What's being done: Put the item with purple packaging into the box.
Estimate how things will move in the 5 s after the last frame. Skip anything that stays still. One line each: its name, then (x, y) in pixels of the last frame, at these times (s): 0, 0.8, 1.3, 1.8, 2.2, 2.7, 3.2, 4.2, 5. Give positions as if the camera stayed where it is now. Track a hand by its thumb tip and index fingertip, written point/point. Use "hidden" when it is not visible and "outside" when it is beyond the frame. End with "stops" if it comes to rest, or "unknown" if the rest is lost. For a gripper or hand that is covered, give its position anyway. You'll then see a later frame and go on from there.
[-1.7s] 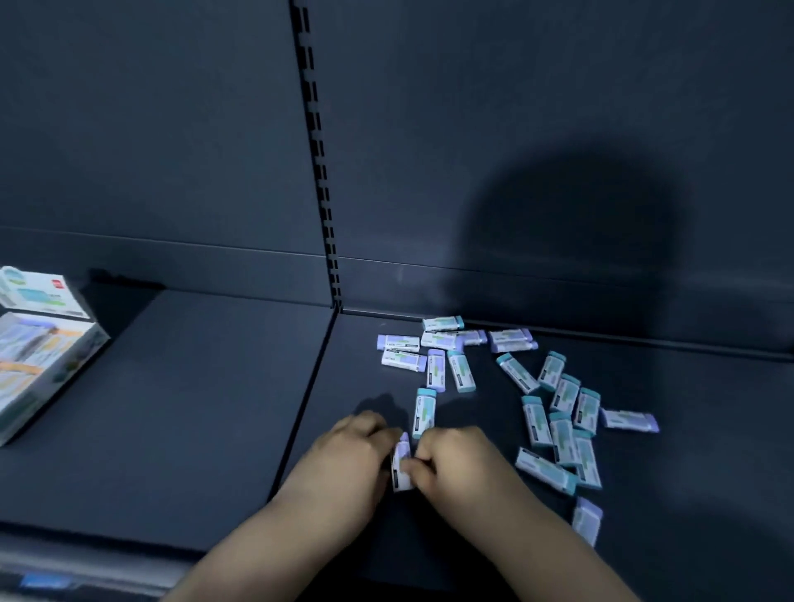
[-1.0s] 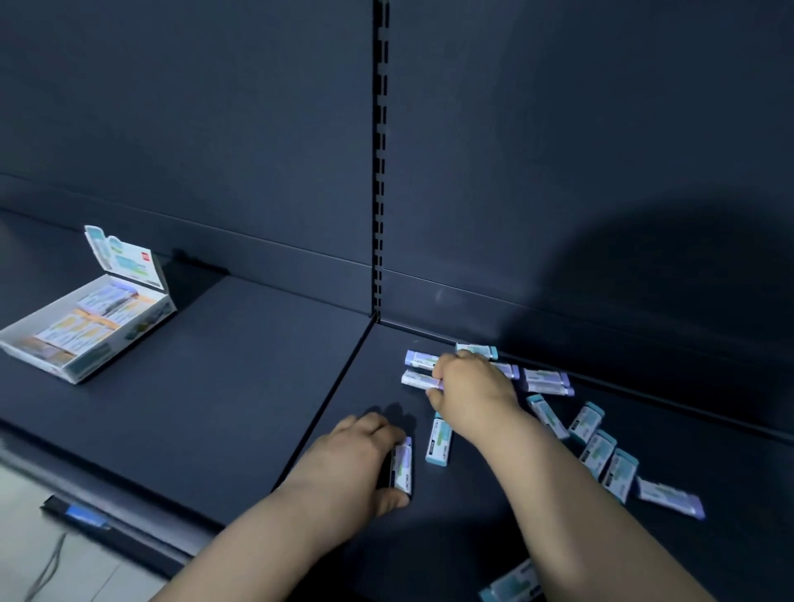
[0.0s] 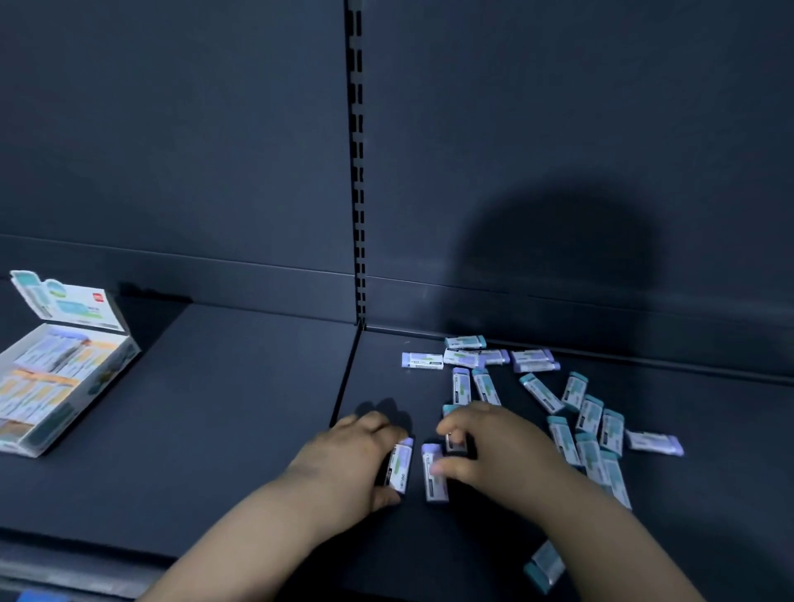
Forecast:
purple-wrapped eraser: (399, 465) (386, 458) (160, 448) (103, 438) (58, 365) (35, 350) (82, 356) (81, 349) (81, 349)
purple-wrapped eraser: (434, 473) (409, 453) (157, 444) (105, 430) (74, 398) (40, 346) (94, 356) stops
left hand: (409, 482)/(422, 414) (410, 488)/(403, 416) (133, 490)/(170, 420) (78, 470)/(115, 403) (23, 397)/(49, 348) (8, 362)/(49, 308) (53, 362)/(83, 339) outside/(42, 377) outside/(275, 557)
right hand: (423, 463)/(429, 425) (391, 486)/(389, 404) (125, 476)/(165, 391) (70, 466)/(116, 379) (42, 435)/(88, 352) (19, 364)/(63, 307) (74, 380)/(101, 347) (10, 363)/(65, 335) outside/(353, 572)

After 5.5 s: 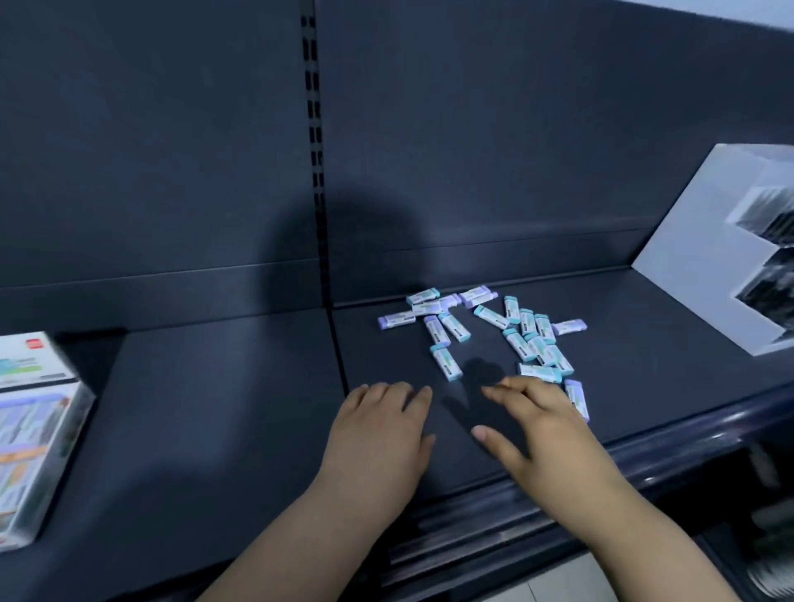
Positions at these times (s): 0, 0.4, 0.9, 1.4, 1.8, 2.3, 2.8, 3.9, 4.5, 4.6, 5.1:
purple-wrapped eraser: (577, 398) (577, 398) (577, 398) (576, 391) (595, 347) (590, 352) (551, 366) (553, 373) (561, 361) (556, 356) (416, 392)
purple-wrapped eraser: (569, 326) (569, 326) (569, 326) (569, 326) (569, 326) (569, 326) (560, 326) (580, 369) (582, 350) (578, 345) (436, 382)
left hand: (424, 464)/(417, 409) (446, 439)/(443, 393) (546, 346)/(534, 317) (552, 363)/(549, 343) (587, 356)/(571, 319) (602, 372)/(588, 328) (561, 369)/(543, 320) (565, 376)/(549, 325) (581, 369)/(562, 320) (574, 366)/(556, 314) (438, 402)/(423, 340)
right hand: (473, 432)/(481, 389) (502, 397)/(509, 365) (570, 373)/(555, 350) (600, 407)/(561, 375) (615, 366)/(587, 339) (632, 379)/(589, 339) (573, 325)/(560, 320) (566, 346)/(564, 339) (586, 376)/(575, 333) (581, 373)/(575, 328) (433, 405)/(413, 345)

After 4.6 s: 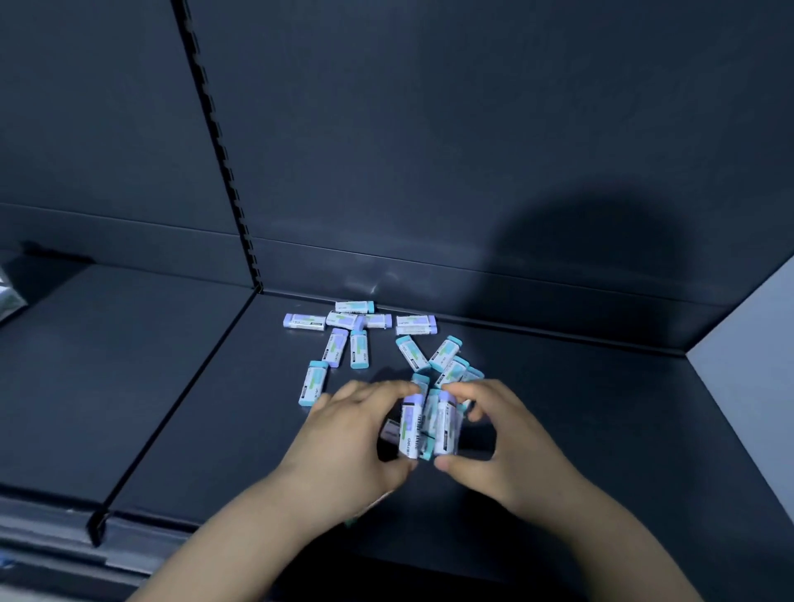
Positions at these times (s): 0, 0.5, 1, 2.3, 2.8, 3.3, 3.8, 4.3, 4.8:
purple-wrapped eraser: (411, 426) (210, 399) (63, 397) outside outside outside stops
purple-wrapped eraser: (445, 423) (245, 398) (94, 399) outside outside (15, 314) outside stops
left hand: (423, 449)/(429, 371) (217, 419)/(235, 344) (25, 433)/(90, 368) outside outside outside outside outside outside/(25, 461)
right hand: (434, 462)/(437, 398) (215, 420)/(233, 347) (46, 419)/(78, 346) outside outside outside outside outside outside/(70, 438)

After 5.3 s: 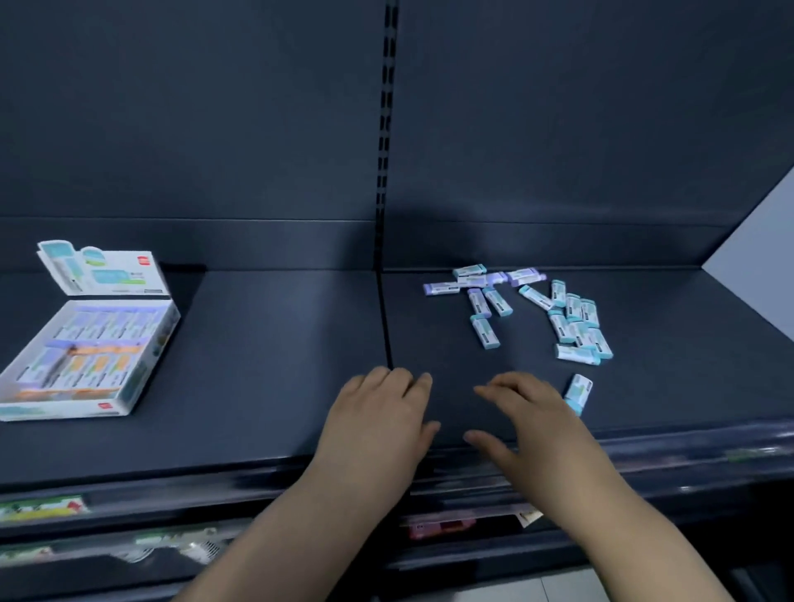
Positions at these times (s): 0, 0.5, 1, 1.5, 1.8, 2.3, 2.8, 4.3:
purple-wrapped eraser: (475, 281) (475, 281) (475, 281) (475, 281) (517, 275) (515, 343) (520, 337) (482, 352)
purple-wrapped eraser: (442, 288) (442, 288) (442, 288) (442, 288) (442, 288) (452, 288) (452, 294) (455, 361)
left hand: (449, 403)/(440, 343) (477, 349)/(476, 306) (498, 365)/(485, 340) (462, 393)/(442, 363) (467, 351)/(448, 324) (440, 297)/(452, 268) (463, 313)/(452, 261) (460, 397)/(450, 337)
right hand: (464, 438)/(473, 388) (507, 369)/(514, 336) (545, 302)/(532, 281) (482, 284)/(473, 272) (523, 275)/(525, 260) (514, 335)/(513, 331) (510, 354)/(508, 321) (471, 377)/(456, 329)

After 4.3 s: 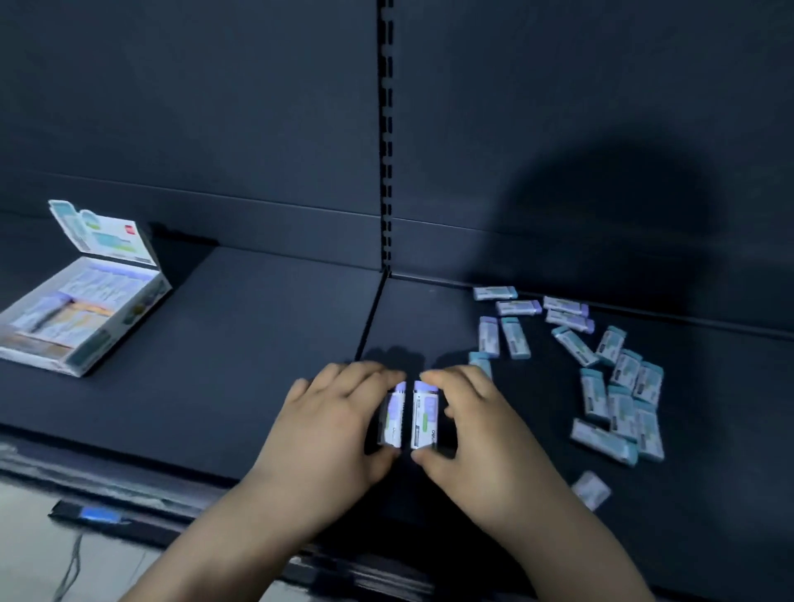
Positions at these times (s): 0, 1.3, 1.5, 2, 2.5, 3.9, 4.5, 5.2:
purple-wrapped eraser: (424, 415) (91, 326) (40, 308) (67, 318) (57, 314) (53, 317) (53, 317) hidden
purple-wrapped eraser: (393, 415) (67, 323) (37, 313) (8, 303) (27, 307) (32, 313) (32, 313) hidden
left hand: (398, 459)/(404, 380) (70, 353)/(101, 295) (36, 363)/(61, 291) (30, 319)/(64, 261) (40, 315)/(73, 288) (192, 392)/(221, 351) (223, 403)/(243, 349) (419, 470)/(427, 416)
right hand: (411, 440)/(408, 373) (62, 354)/(106, 291) (18, 334)/(54, 268) (47, 341)/(75, 295) (38, 325)/(73, 282) (179, 375)/(204, 321) (239, 436)/(269, 370) (488, 456)/(503, 395)

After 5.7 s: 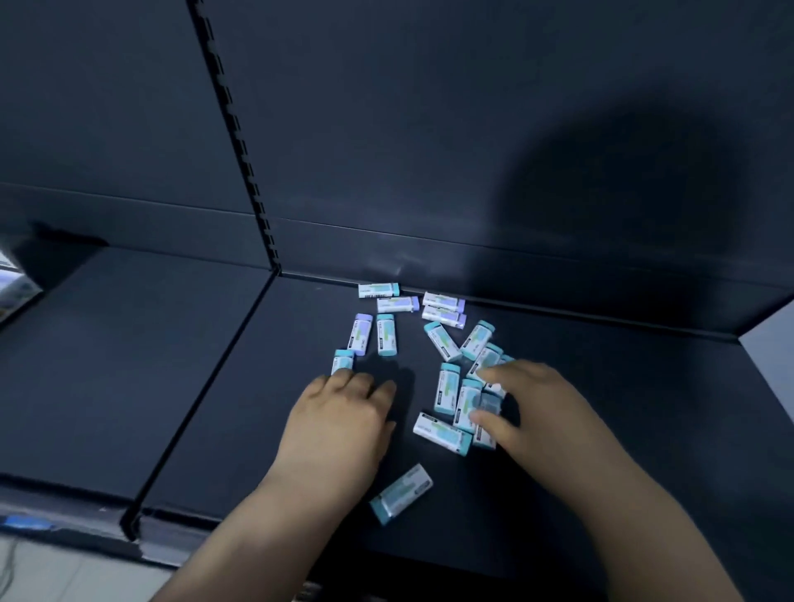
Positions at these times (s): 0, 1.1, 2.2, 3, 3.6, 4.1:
purple-wrapped eraser: (360, 334) (362, 334) (347, 431) (320, 418) (50, 414) outside
purple-wrapped eraser: (444, 317) (424, 370) (374, 434) (329, 412) (56, 413) outside
left hand: (376, 457)/(376, 407) (365, 331)/(378, 296) (360, 434)/(380, 396) (323, 460)/(328, 390) (6, 477)/(39, 390) outside
right hand: (468, 404)/(467, 357) (426, 346)/(419, 355) (359, 462)/(370, 394) (308, 440)/(323, 383) (30, 459)/(66, 374) outside

